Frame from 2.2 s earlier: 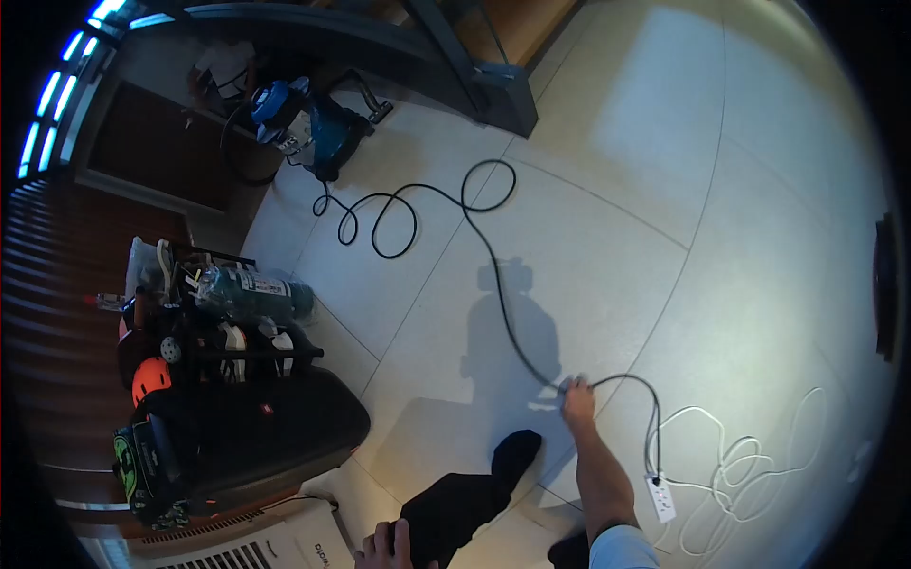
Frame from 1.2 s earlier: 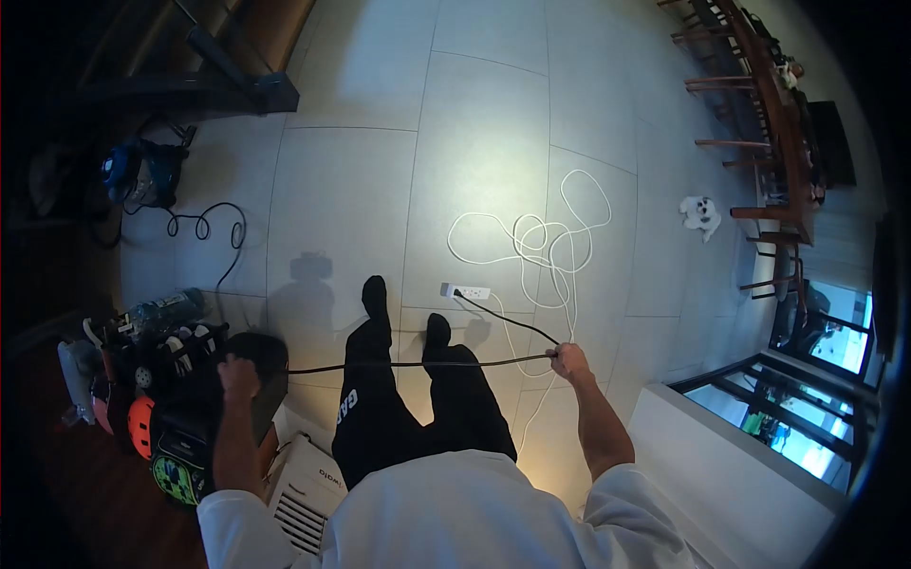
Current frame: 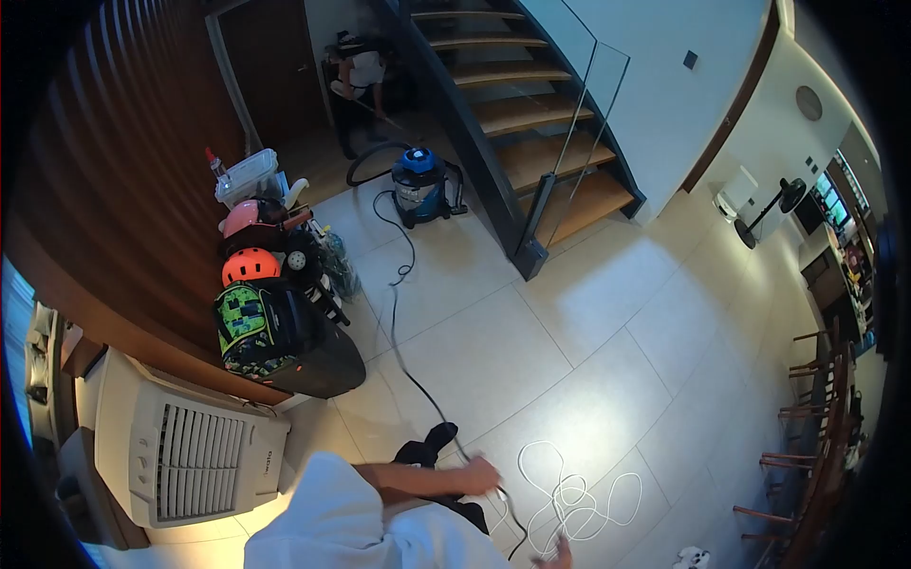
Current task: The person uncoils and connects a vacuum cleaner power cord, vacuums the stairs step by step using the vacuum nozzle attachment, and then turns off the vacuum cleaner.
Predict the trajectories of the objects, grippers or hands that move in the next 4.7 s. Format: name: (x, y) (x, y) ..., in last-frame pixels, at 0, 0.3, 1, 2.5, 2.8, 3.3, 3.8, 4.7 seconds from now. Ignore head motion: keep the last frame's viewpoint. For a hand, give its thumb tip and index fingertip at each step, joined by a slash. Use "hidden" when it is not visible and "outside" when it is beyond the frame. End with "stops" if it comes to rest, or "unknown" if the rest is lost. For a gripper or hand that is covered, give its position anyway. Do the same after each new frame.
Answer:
black power cord: (424, 391) (440, 393) (464, 385) (417, 272) stops
left hand: (481, 488)/(482, 487) (485, 486)/(486, 482) (497, 520)/(504, 512) (340, 191)/(337, 198) (331, 161)/(328, 167) (317, 144)/(315, 149) (304, 134)/(302, 139) (287, 132)/(286, 136)
right hand: (543, 550)/(561, 536) (593, 565)/(590, 568) (537, 561)/(535, 560) (444, 180)/(447, 185) (415, 139)/(416, 143) (392, 135)/(394, 139) (376, 134)/(377, 138) (345, 126)/(346, 130)

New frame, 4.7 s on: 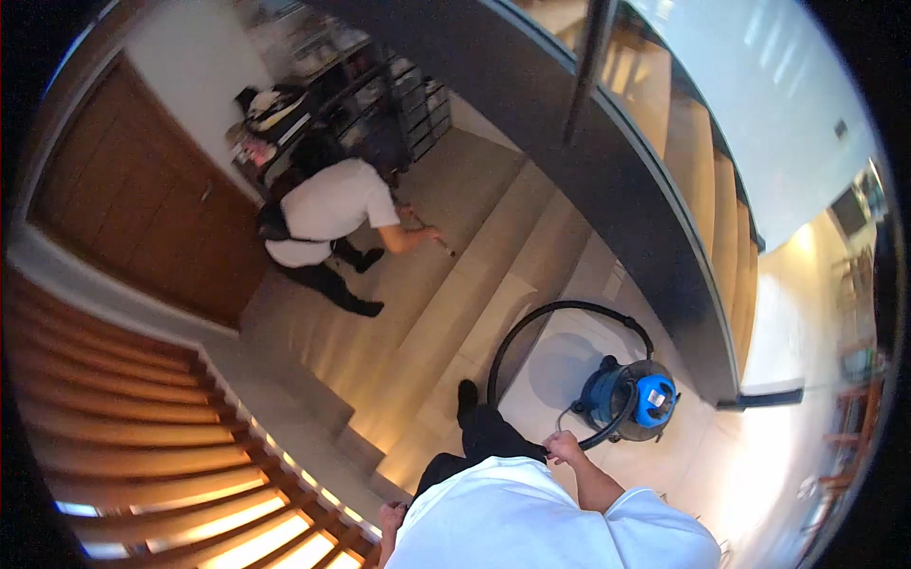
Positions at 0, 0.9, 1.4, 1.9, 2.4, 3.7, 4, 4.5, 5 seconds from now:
black vacuum hose with nozzle: (626, 321) (626, 321) (626, 321) (633, 323) (620, 330) (433, 256) (428, 231) (448, 183) (477, 268)
left hand: (402, 502)/(401, 501) (398, 340)/(393, 345) (407, 316)/(401, 318) (546, 318)/(548, 308) (558, 321)/(555, 315) (459, 218)/(456, 217) (448, 217)/(453, 202) (468, 156)/(468, 143) (454, 274)/(460, 256)
right hand: (543, 444)/(543, 445) (518, 405)/(517, 409) (610, 407)/(612, 412) (668, 386)/(669, 400) (667, 387)/(670, 401) (402, 307)/(424, 289) (431, 326)/(441, 314) (509, 374)/(519, 377) (653, 421)/(652, 425)

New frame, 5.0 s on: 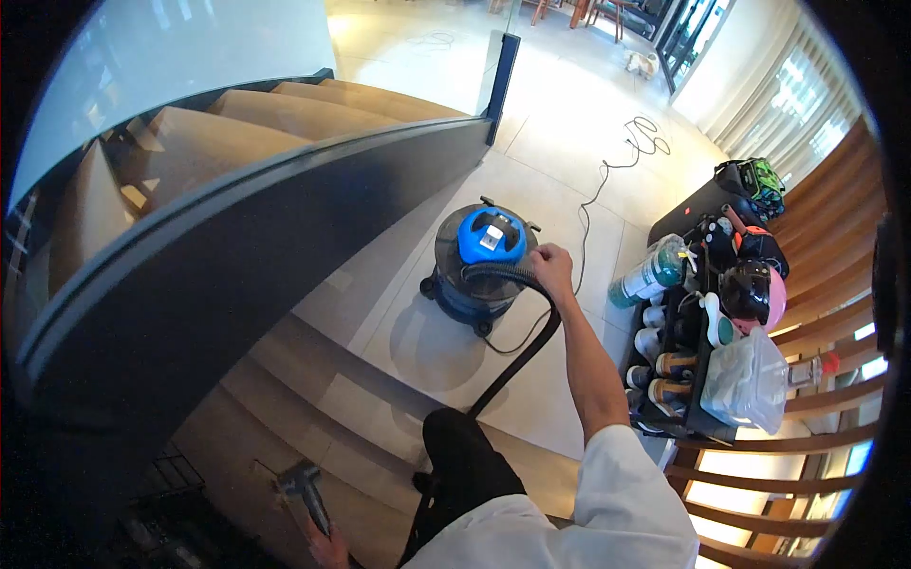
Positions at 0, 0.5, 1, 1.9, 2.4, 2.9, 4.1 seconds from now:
black vacuum hose with nozzle: (320, 519) (341, 418) (264, 421) outside (226, 531) (209, 436) (187, 319)
left hand: (331, 523)/(305, 514) (362, 526)/(331, 518) (375, 514)/(338, 505) (252, 505)/(245, 511) (221, 520)/(217, 525) (231, 424)/(227, 424) (205, 315)/(202, 316)
right hand: (533, 253)/(535, 252) (502, 213)/(508, 219) (508, 217)/(507, 221) (358, 527)/(331, 491) (275, 531)/(265, 516) (262, 454)/(264, 440) (244, 367)/(244, 351)

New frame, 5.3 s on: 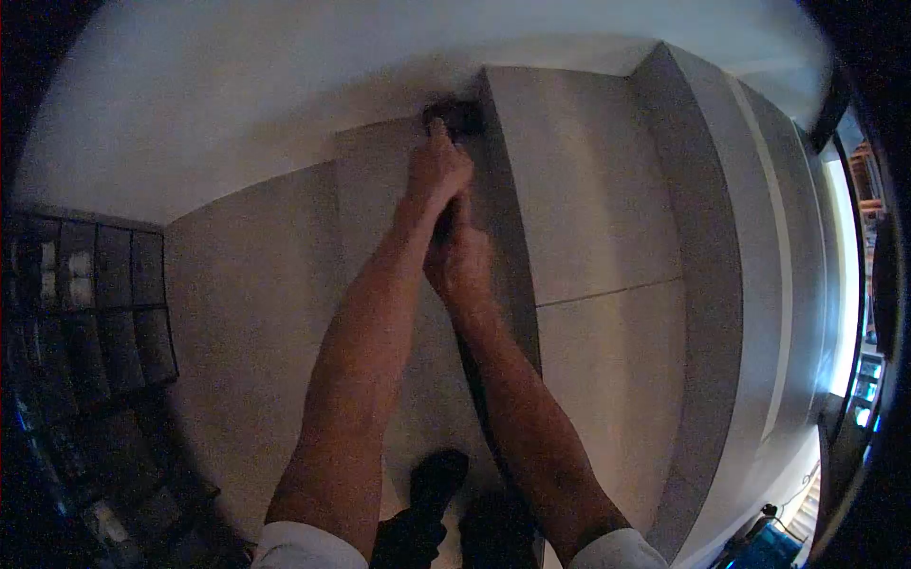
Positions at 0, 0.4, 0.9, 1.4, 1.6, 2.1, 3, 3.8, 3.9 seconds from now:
black vacuum hose with nozzle: (448, 206) (499, 430) (483, 209) (457, 216) (433, 200) (346, 208) (472, 218) (445, 231) (435, 206)
left hand: (455, 145)/(432, 121) (462, 152)/(447, 125) (489, 154)/(460, 126) (464, 165)/(434, 133) (438, 145)/(413, 117) (355, 158)/(340, 135) (488, 162)/(467, 125) (447, 188)/(405, 162) (432, 162)/(390, 140)
right hand: (425, 229)/(454, 193) (478, 281)/(511, 242) (462, 240)/(494, 200) (438, 252)/(459, 218) (409, 222)/(434, 189) (333, 251)/(359, 209) (446, 244)/(480, 205) (437, 271)/(454, 234) (427, 248)/(440, 204)

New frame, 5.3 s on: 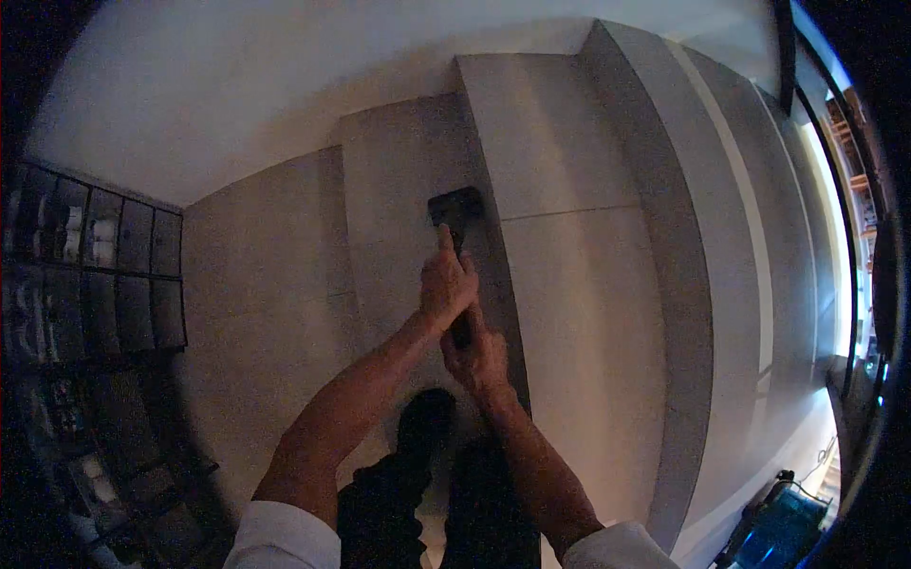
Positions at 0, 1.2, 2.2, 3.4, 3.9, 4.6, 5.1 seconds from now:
black vacuum hose with nozzle: (457, 284) (443, 427) (484, 394) (459, 425) (423, 477) (467, 551) (507, 547)
left hand: (469, 257)/(441, 229) (455, 431)/(420, 406) (496, 367)/(466, 335) (466, 420)/(437, 391) (429, 472)/(391, 455) (473, 546)/(439, 536) (512, 534)/(490, 520)
right hand: (449, 338)/(469, 300) (479, 489)/(471, 448) (552, 462)/(577, 439) (444, 482)/(457, 453) (437, 520)/(445, 497) outside/(490, 566) outside/(505, 562)

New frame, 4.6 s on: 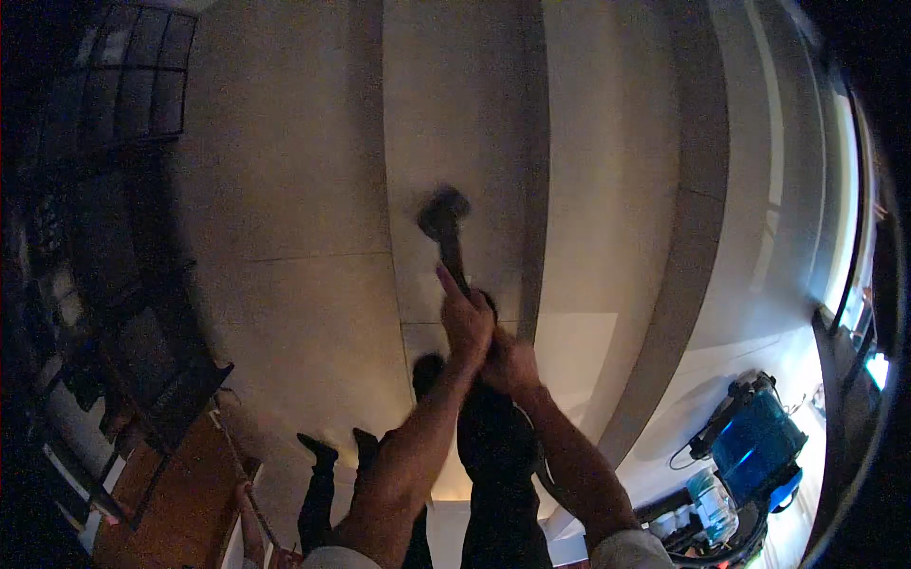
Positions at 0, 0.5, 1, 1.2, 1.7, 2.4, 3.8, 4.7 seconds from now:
black vacuum hose with nozzle: (463, 292) (506, 303) (490, 319) (492, 363) (440, 362) (504, 448) (436, 470) outside
left hand: (471, 285)/(433, 262) (514, 286)/(494, 253) (496, 311)/(470, 283) (503, 361)/(475, 337) (442, 353)/(408, 340) (507, 439)/(489, 423) (446, 476)/(423, 465) outside
right hand: (474, 352)/(486, 324) (485, 343)/(500, 332) (480, 361)/(492, 342) (486, 404)/(499, 381) (458, 397)/(461, 381) (491, 474)/(504, 460) (450, 495)/(456, 486) outside

